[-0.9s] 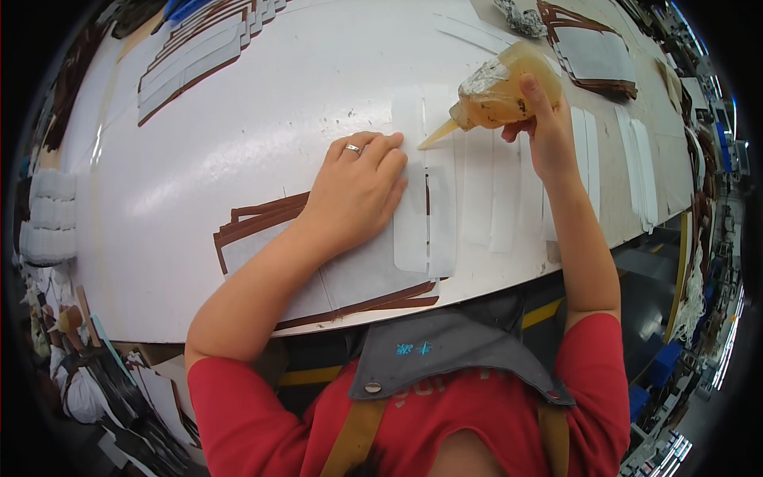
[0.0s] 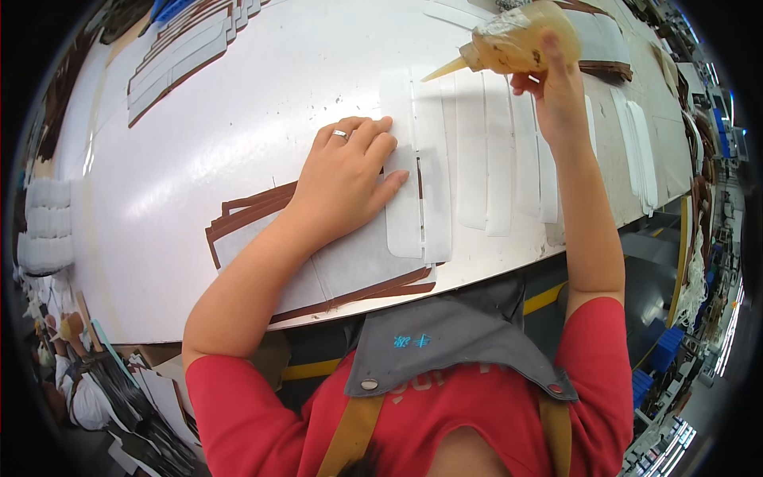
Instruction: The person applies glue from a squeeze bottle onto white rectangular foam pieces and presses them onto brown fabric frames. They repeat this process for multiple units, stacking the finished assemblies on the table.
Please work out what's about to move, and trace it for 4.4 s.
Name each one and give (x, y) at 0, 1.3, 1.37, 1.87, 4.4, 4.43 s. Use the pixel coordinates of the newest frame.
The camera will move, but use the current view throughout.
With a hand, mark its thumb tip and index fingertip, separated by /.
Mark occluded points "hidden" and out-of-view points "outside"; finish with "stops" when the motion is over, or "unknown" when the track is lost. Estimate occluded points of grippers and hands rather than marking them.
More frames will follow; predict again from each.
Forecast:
amber glue squeeze bottle: (517, 43) (515, 213) (521, 215) (527, 41) (546, 54) (547, 58)
left hand: (392, 171)/(385, 148) (394, 171)/(383, 144) (393, 171)/(384, 145) (391, 173)/(387, 143) (452, 189)/(451, 177) (451, 189)/(451, 177)
right hand: (554, 38)/(523, 38) (503, 269)/(522, 146) (511, 270)/(529, 147) (552, 30)/(538, 16) (567, 43)/(554, 46) (568, 47)/(554, 49)

